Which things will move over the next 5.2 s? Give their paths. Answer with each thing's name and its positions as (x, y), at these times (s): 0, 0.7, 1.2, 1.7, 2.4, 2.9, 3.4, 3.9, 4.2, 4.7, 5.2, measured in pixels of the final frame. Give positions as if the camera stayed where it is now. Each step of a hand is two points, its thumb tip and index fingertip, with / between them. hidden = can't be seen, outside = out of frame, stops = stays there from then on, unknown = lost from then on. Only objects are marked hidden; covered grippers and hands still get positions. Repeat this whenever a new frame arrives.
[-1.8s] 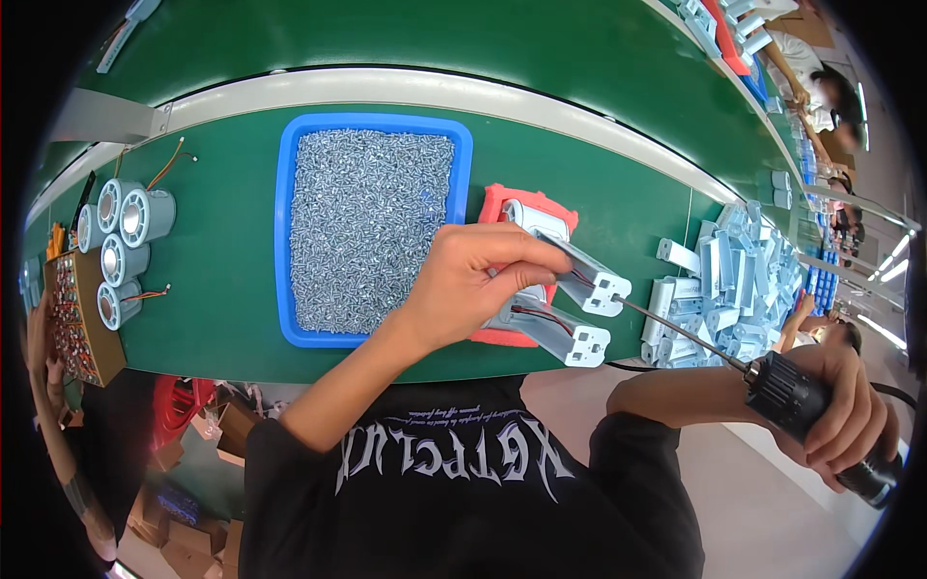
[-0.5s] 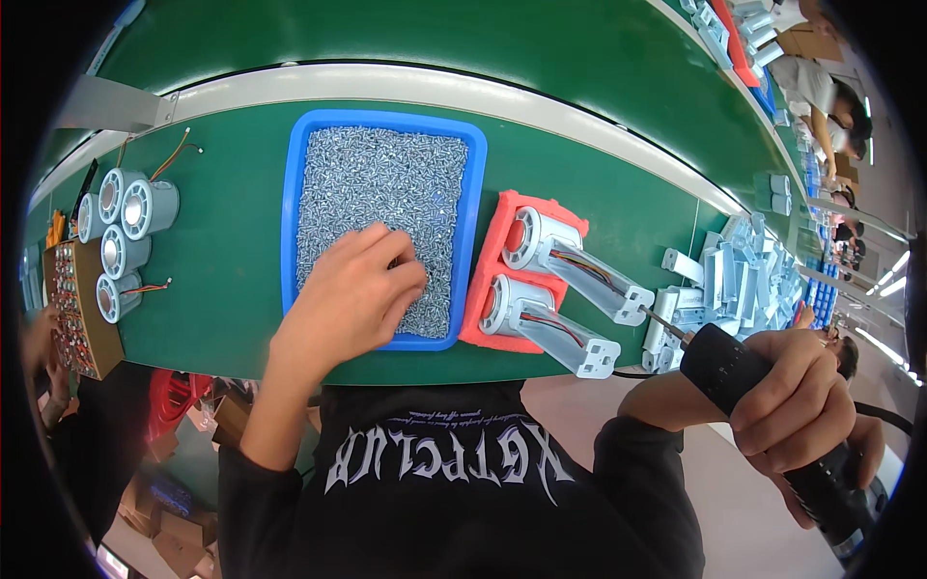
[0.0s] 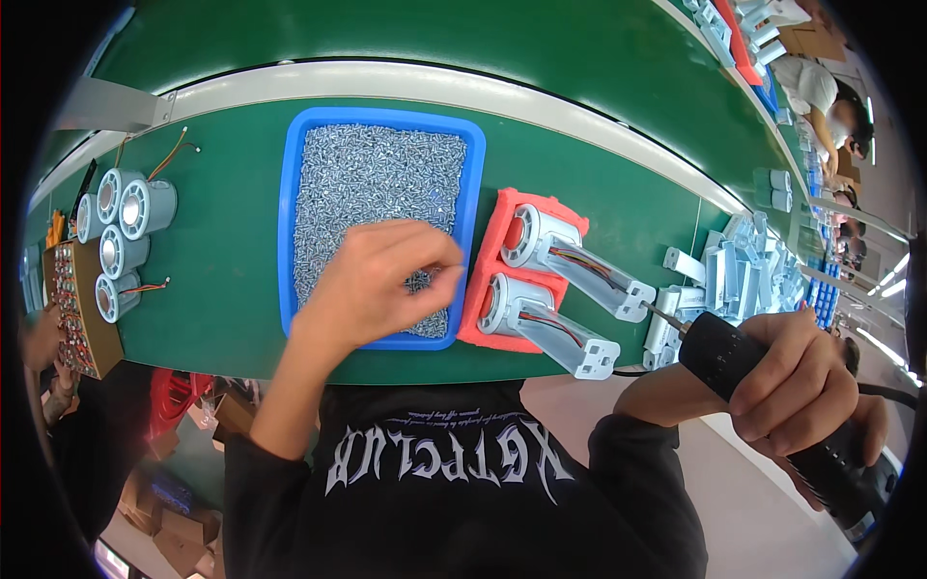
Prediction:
black electric screwdriver: (765, 394) (809, 370) (796, 359) (794, 373) (800, 377) (798, 383) (776, 406) (774, 397) (776, 381) (792, 374) (800, 375)
left hand: (454, 269)/(446, 265) (536, 260)/(550, 245) (543, 275)/(550, 265) (542, 271)/(563, 264) (549, 269)/(559, 254) (558, 278)/(563, 265) (432, 275)/(436, 250) (409, 282)/(409, 275) (429, 270)/(437, 259) (530, 255)/(539, 245) (550, 269)/(568, 261)
right hand: (800, 519)/(854, 460) (857, 446)/(884, 395) (851, 438)/(878, 382) (848, 454)/(874, 402) (844, 454)/(870, 407) (844, 466)/(876, 415) (807, 515)/(870, 457) (795, 532)/(863, 455) (808, 512)/(870, 426) (835, 478)/(882, 401) (848, 461)/(877, 405)

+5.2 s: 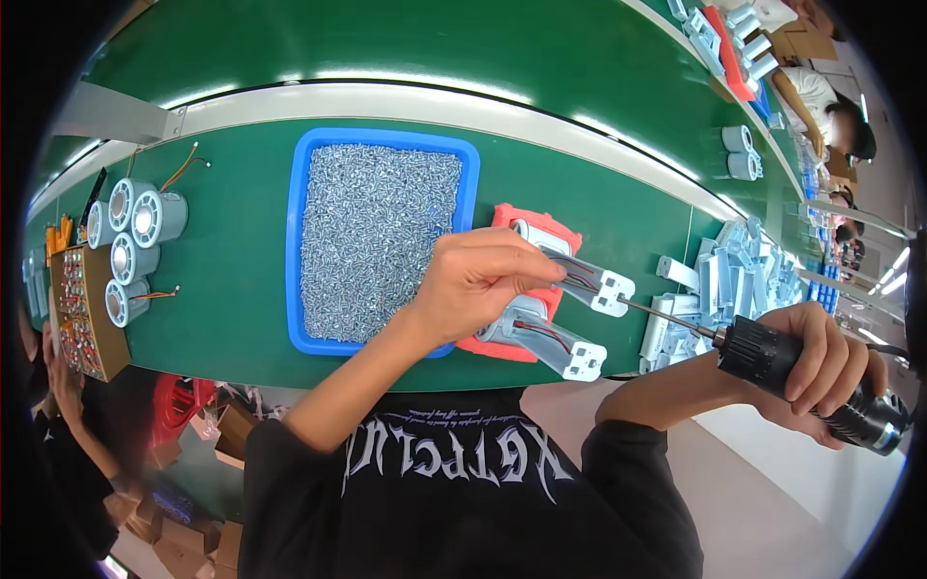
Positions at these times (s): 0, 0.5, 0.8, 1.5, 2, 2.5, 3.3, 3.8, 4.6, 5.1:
black electric screwdriver: (794, 373) (763, 392) (761, 391) (831, 421) (573, 230) (574, 231) (599, 239) stops
light blue fan body with handle: (571, 271) (564, 275) (564, 276) (560, 271) (548, 262) (507, 213) outside stops
light blue fan body with handle: (539, 333) (539, 333) (539, 333) (539, 333) (536, 314) (469, 260) (429, 23) stops
round light blue fan head with wires: (159, 217) (159, 217) (159, 217) (159, 217) (159, 217) (159, 217) (159, 217) (175, 196) (503, 238) (503, 239)
round light blue fan head with wires: (133, 258) (133, 258) (133, 258) (133, 258) (133, 258) (133, 258) (133, 258) (120, 273) (504, 310) (502, 309)
light blue plastic handle shell: hidden hidden hidden hidden (683, 275) (683, 275) (683, 275) (683, 275) (683, 275) (665, 263)
left hand: (542, 279)/(558, 270) (530, 290)/(551, 244) (526, 284)/(553, 245) (522, 282)/(543, 239) (521, 329)/(528, 282) (478, 249)/(477, 199) (229, 138)/(217, 88) (140, 286)/(110, 238) (477, 342)/(501, 295) (470, 331)/(486, 285)
right hand: (844, 453)/(869, 394) (806, 500)/(852, 429) (806, 492)/(854, 427) unknown

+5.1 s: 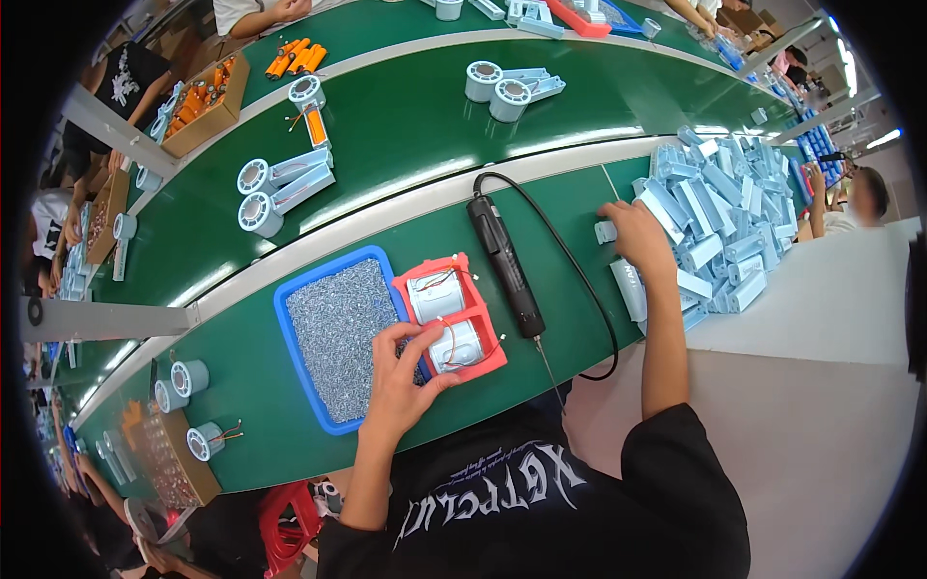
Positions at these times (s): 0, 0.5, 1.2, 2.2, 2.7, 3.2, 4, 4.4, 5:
light blue plastic handle shell: (611, 230) (592, 206) (533, 255) (442, 274) (423, 295) (427, 290) (437, 280) stops
light blue plastic handle shell: hidden hidden hidden hidden hidden (603, 262) (644, 257) (624, 259) (490, 347)
left hand: (451, 374)/(438, 334) (444, 294)/(445, 273) (447, 286)/(449, 273) (448, 318)/(430, 276) (450, 312)/(430, 278) (452, 312)/(430, 282) (461, 359)/(458, 340) (468, 354)/(469, 343) (471, 359)/(471, 346)
right hand: (625, 231)/(604, 210) (582, 227)/(581, 200) (514, 286)/(530, 222) (457, 298)/(450, 267) (453, 304)/(440, 275) (453, 308)/(436, 275) (628, 298)/(638, 269) (605, 265)/(619, 234) (517, 370)/(531, 289)

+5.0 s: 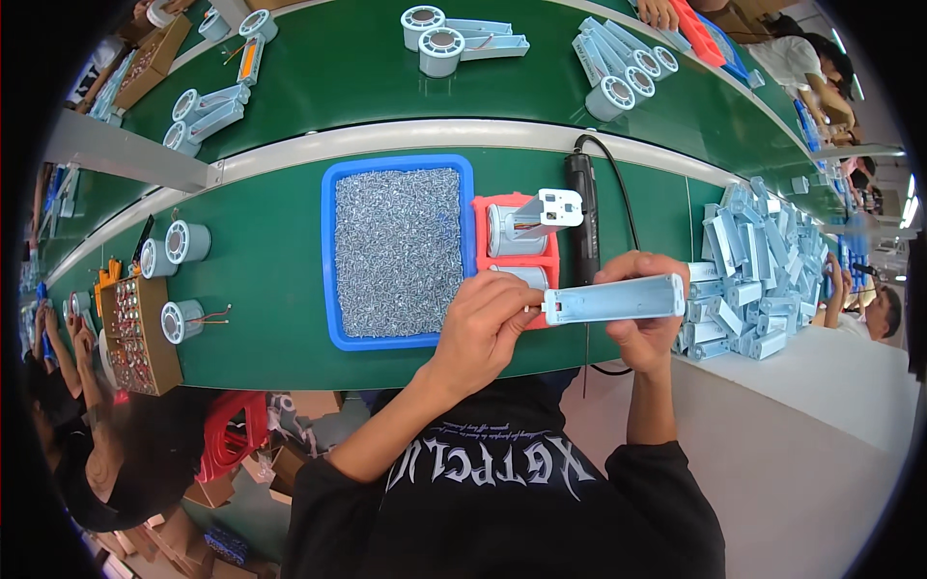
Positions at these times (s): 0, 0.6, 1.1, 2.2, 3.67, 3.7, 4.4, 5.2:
black electric screwdriver: (584, 224) (584, 224) (584, 224) (584, 236) (777, 373) (778, 371) (792, 369) (736, 398)
round light blue fan head with wires: (523, 281) (524, 285) (507, 292) (506, 282) stops
light blue plastic handle shell: (614, 301) (567, 319) (538, 300) (550, 307) (550, 307) (550, 307) (557, 310) (562, 309)
left hand: (532, 310)/(537, 297) (516, 321)/(525, 275) (510, 319)/(511, 268) (433, 301)/(430, 272) (449, 296)/(448, 296) (460, 302)/(459, 301) (533, 322)/(543, 312) (430, 320)/(432, 311)
right hand: (597, 336)/(637, 260) (543, 341)/(564, 290) (544, 315)/(536, 281) (575, 247)/(602, 203) (836, 464)/(868, 384) (838, 458)/(871, 378) (852, 432)/(877, 367) (783, 490)/(814, 440)

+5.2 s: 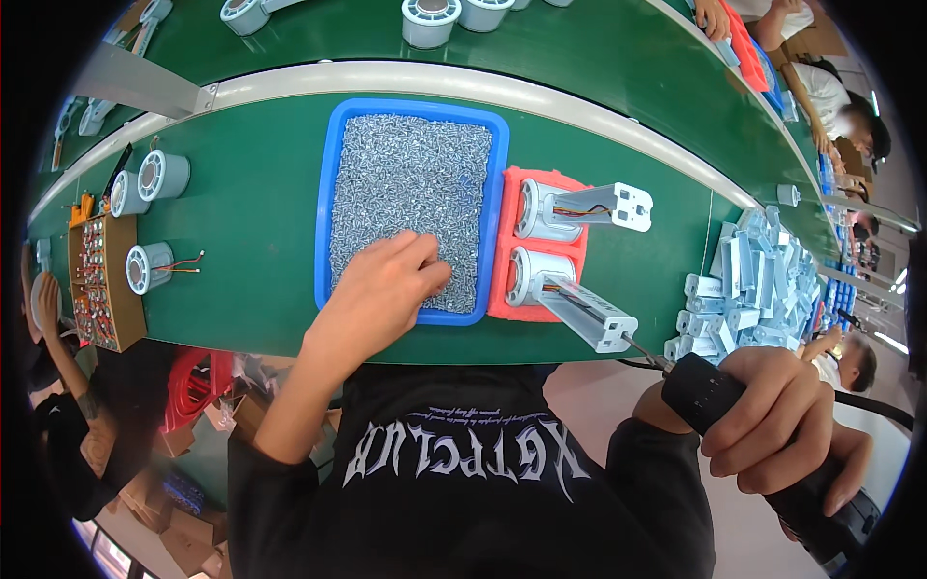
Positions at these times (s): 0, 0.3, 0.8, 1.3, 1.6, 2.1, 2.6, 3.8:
black electric screwdriver: (760, 446) (758, 448) (751, 441) (755, 435) (763, 420) (769, 408) (776, 423) (754, 444)
left hand: (431, 292)/(435, 282) (433, 293)/(434, 285) (443, 277)/(439, 269) (487, 277)/(495, 270) (528, 290)/(548, 283) (531, 291)/(549, 282) (529, 286)/(547, 277) (410, 256)/(421, 240)
right hand: (780, 535)/(824, 504) (773, 543)/(824, 506) (772, 494)/(816, 505) (781, 480)/(826, 480) (788, 468)/(835, 457) (804, 459)/(828, 450) (803, 495)/(837, 465) (776, 515)/(817, 503)

